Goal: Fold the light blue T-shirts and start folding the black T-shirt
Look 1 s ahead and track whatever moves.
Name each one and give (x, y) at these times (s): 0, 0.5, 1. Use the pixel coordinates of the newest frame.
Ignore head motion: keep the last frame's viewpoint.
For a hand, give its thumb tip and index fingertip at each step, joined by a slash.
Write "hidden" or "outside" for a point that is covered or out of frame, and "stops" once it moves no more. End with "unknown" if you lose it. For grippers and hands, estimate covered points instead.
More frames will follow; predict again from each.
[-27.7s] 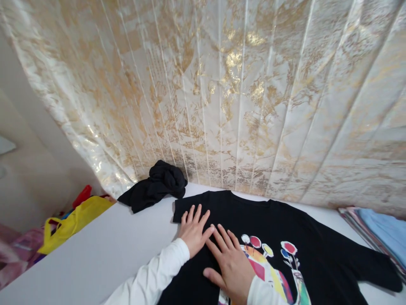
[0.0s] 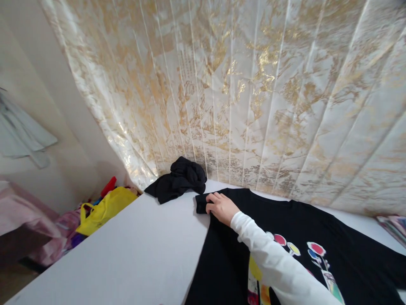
black T-shirt with colorful elephant print: (282, 258) (276, 255) (273, 255)
right hand: (211, 209)/(208, 214) (211, 214)/(204, 209) (290, 237)/(278, 220)

